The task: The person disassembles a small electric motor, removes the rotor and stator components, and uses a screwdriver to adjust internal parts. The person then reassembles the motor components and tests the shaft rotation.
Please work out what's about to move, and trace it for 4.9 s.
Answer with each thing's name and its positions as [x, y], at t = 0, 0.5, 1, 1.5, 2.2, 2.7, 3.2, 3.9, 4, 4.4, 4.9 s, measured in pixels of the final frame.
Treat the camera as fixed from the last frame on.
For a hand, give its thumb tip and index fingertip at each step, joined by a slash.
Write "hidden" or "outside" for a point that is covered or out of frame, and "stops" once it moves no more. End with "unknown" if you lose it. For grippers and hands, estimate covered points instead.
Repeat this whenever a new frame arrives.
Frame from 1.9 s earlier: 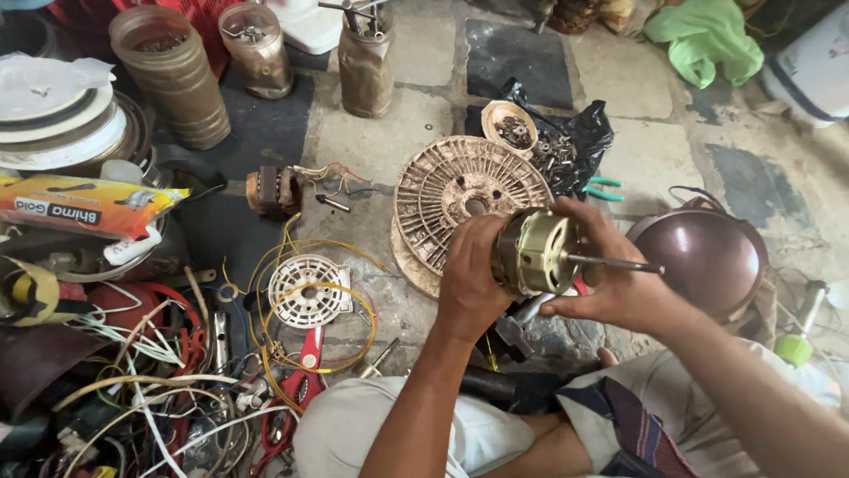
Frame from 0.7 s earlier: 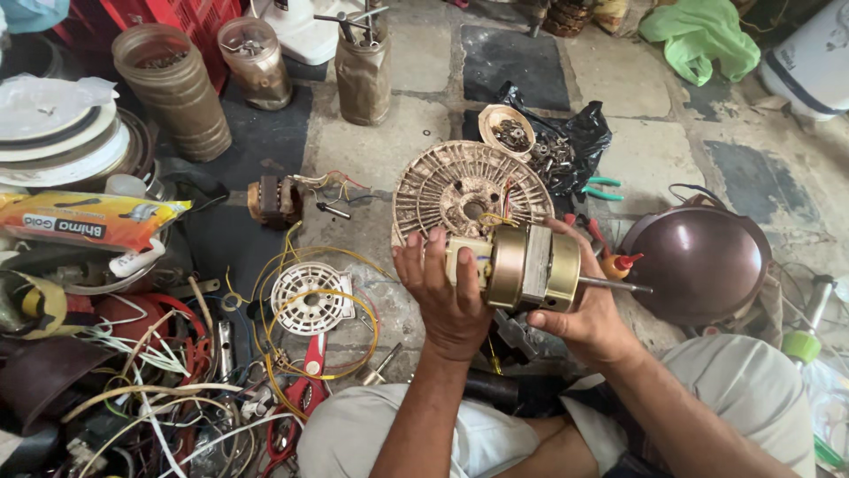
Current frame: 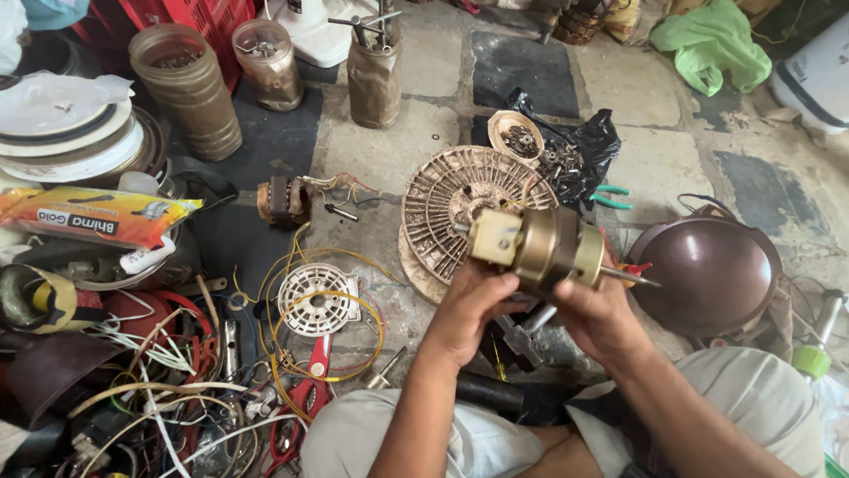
brass-colored electric fan motor with shaft: [554, 250] [486, 317] [491, 313] [480, 309] [466, 292] [448, 279] [444, 280] [451, 279] stops
left hand: [496, 271]/[507, 246] [383, 257]/[480, 246] [395, 266]/[487, 252] [395, 255]/[472, 252] [378, 261]/[447, 245] [372, 274]/[436, 242] [373, 272]/[425, 242] [376, 269]/[427, 241] [376, 268]/[432, 240] [378, 268]/[436, 241] [386, 271]/[443, 244]
right hand: [557, 294]/[557, 232] [502, 336]/[520, 306] [567, 316]/[492, 317] [503, 354]/[513, 271] [534, 314]/[510, 279] [474, 343]/[509, 253] [470, 327]/[478, 249] [459, 333]/[501, 248] [465, 330]/[496, 248] [484, 326]/[485, 264] [477, 343]/[488, 265]

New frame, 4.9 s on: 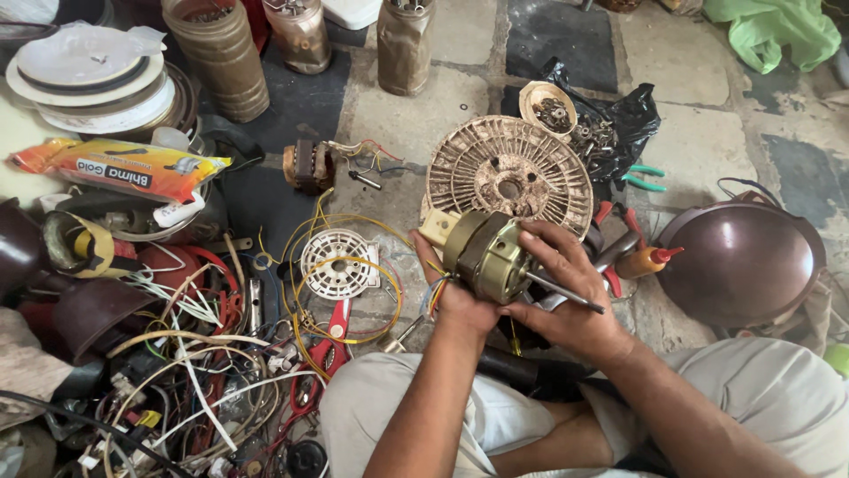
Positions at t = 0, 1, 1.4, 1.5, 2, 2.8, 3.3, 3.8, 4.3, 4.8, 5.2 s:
brass-colored electric fan motor with shaft: [483, 255] [515, 259] [585, 305] [616, 314] [651, 347] [554, 216] [493, 231] [486, 226] [482, 224] [506, 192] [508, 204]
dark metal cylinder: [508, 368] [508, 368] [508, 368] [508, 368] [508, 368] [508, 368] [495, 363] [568, 214] [586, 229] [506, 357] [510, 351]
left hand: [413, 239]/[472, 215] [436, 237]/[509, 218] [501, 252]/[552, 239] [541, 277]/[562, 243] [653, 363]/[591, 273] [580, 237]/[526, 182] [491, 240]/[457, 186] [486, 234]/[457, 180] [491, 226]/[455, 196] [537, 204]/[457, 154] [539, 215]/[476, 171]
right hand: [503, 315]/[521, 236] [531, 340]/[553, 234] [609, 402]/[591, 259] [625, 408]/[620, 261] [703, 413]/[657, 279] [638, 190]/[579, 195] [508, 392]/[513, 343] [565, 250]/[600, 192] [567, 260]/[604, 219] [537, 349]/[546, 314] [578, 242]/[577, 236]

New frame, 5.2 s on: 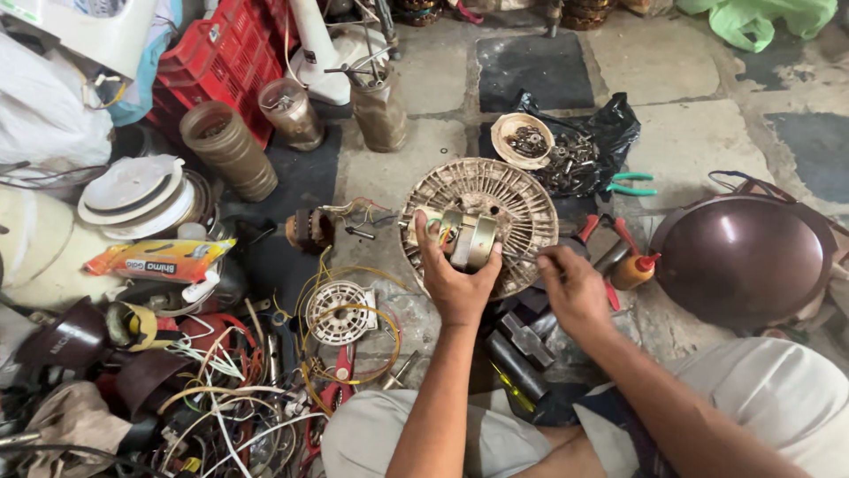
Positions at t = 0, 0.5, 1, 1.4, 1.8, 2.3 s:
left hand: [496, 244]/[430, 219] [500, 247]/[438, 220] [489, 238]/[428, 220] [485, 242]/[423, 225] [490, 246]/[425, 225] [485, 261]/[428, 225]
right hand: [543, 261]/[544, 255] [546, 252]/[537, 284] [536, 254]/[539, 246] [542, 233]/[530, 272] [533, 255]/[536, 256] [564, 259]/[538, 278]

